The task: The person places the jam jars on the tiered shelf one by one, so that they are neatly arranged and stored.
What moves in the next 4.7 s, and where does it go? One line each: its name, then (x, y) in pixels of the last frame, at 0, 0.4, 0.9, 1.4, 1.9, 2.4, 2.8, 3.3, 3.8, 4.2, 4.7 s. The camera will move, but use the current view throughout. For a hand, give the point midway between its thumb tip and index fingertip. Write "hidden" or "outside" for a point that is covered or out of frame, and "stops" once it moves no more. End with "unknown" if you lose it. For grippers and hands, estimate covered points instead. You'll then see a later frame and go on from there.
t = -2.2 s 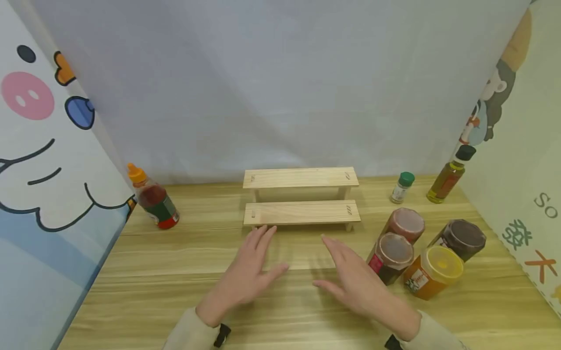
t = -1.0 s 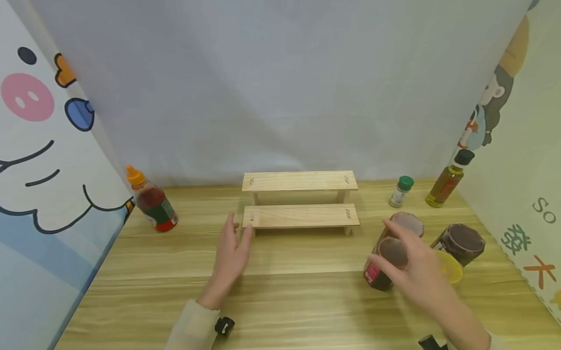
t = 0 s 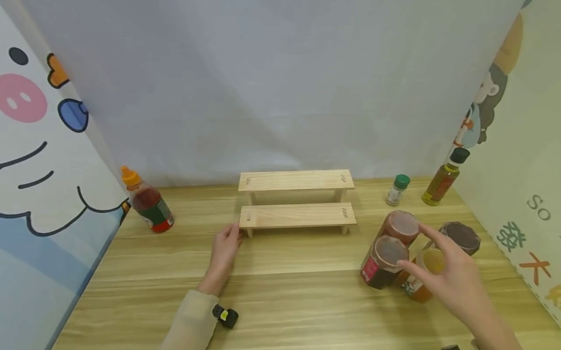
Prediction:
right hand: (397, 239) (410, 246) (420, 251) (431, 257) (430, 266) (419, 271) (416, 278) (413, 277) (412, 277) (412, 277) (419, 273)

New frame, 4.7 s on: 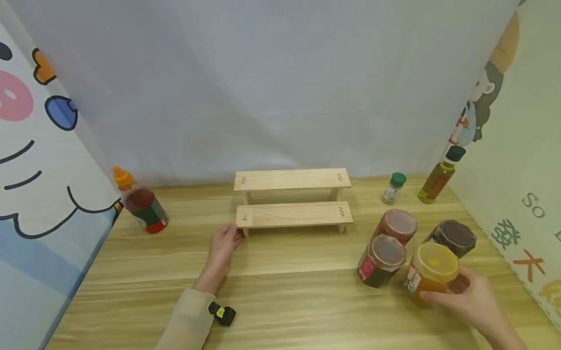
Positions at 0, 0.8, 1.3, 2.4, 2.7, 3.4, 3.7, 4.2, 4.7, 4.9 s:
orange jam jar with yellow lid: (431, 272) (444, 248) (437, 228) (352, 198) (324, 196) (288, 180) (282, 171) (275, 166) (270, 162) (267, 161)
right hand: (416, 271) (426, 249) (417, 231) (341, 200) (314, 199) (281, 184) (276, 175) (270, 170) (264, 166) (261, 165)

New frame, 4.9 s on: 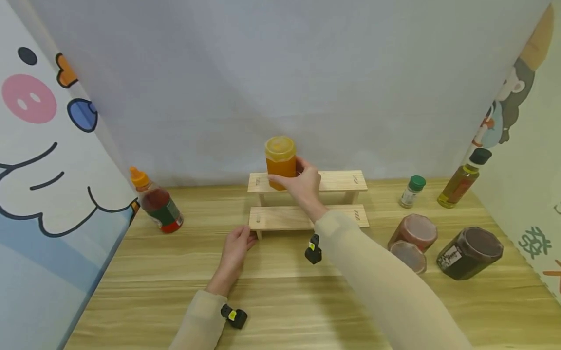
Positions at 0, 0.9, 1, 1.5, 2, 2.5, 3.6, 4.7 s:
dark red jam jar with pink label: (408, 258) (408, 258) (408, 258) (408, 258) (408, 258) (408, 258) (408, 258) (407, 269)
right hand: (275, 167) (293, 174) (298, 177) (327, 194) (367, 218) (394, 237) (402, 260) (387, 259)

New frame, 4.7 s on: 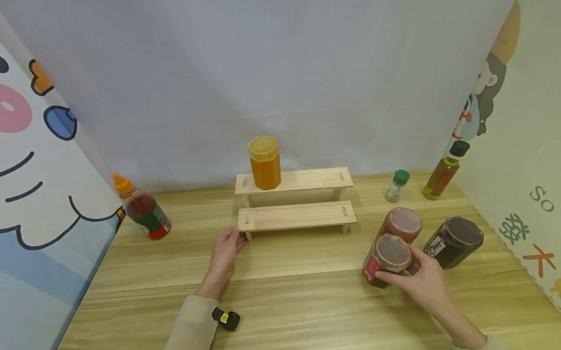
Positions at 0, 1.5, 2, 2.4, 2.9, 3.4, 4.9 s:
dark red jam jar with pink label: (387, 261) (339, 187) (327, 169) (323, 163) stops
right hand: (375, 253) (329, 181) (318, 164) (313, 159) (311, 157) (325, 165) (367, 200)

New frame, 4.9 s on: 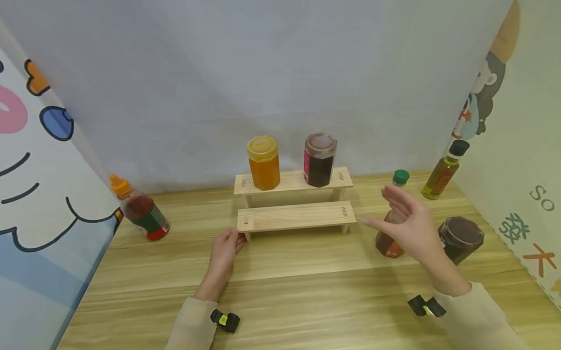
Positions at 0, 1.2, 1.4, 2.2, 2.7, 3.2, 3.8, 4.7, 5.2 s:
dark purple jam jar with black-and-white label: (458, 240) (458, 240) (458, 240) (453, 243) (453, 243) (457, 232) (464, 212) (387, 197) (321, 210)
right hand: (367, 200) (449, 214) (452, 220) (438, 236) (436, 236) (440, 226) (443, 206) (373, 196) (312, 206)

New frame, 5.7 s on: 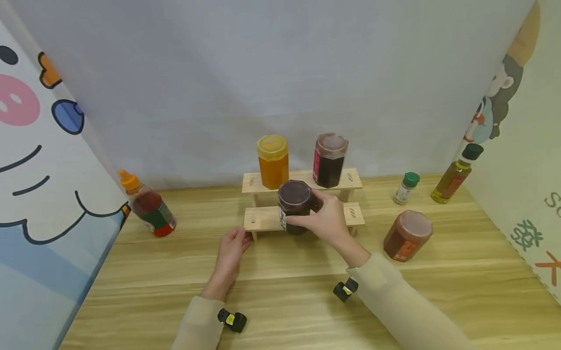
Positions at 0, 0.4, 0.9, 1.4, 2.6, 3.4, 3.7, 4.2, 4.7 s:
dark purple jam jar with black-and-white label: (295, 206) (283, 205) stops
right hand: (287, 203) (277, 200) (273, 198) (275, 198) (361, 207) (408, 220) (408, 223) (403, 230) (397, 231)

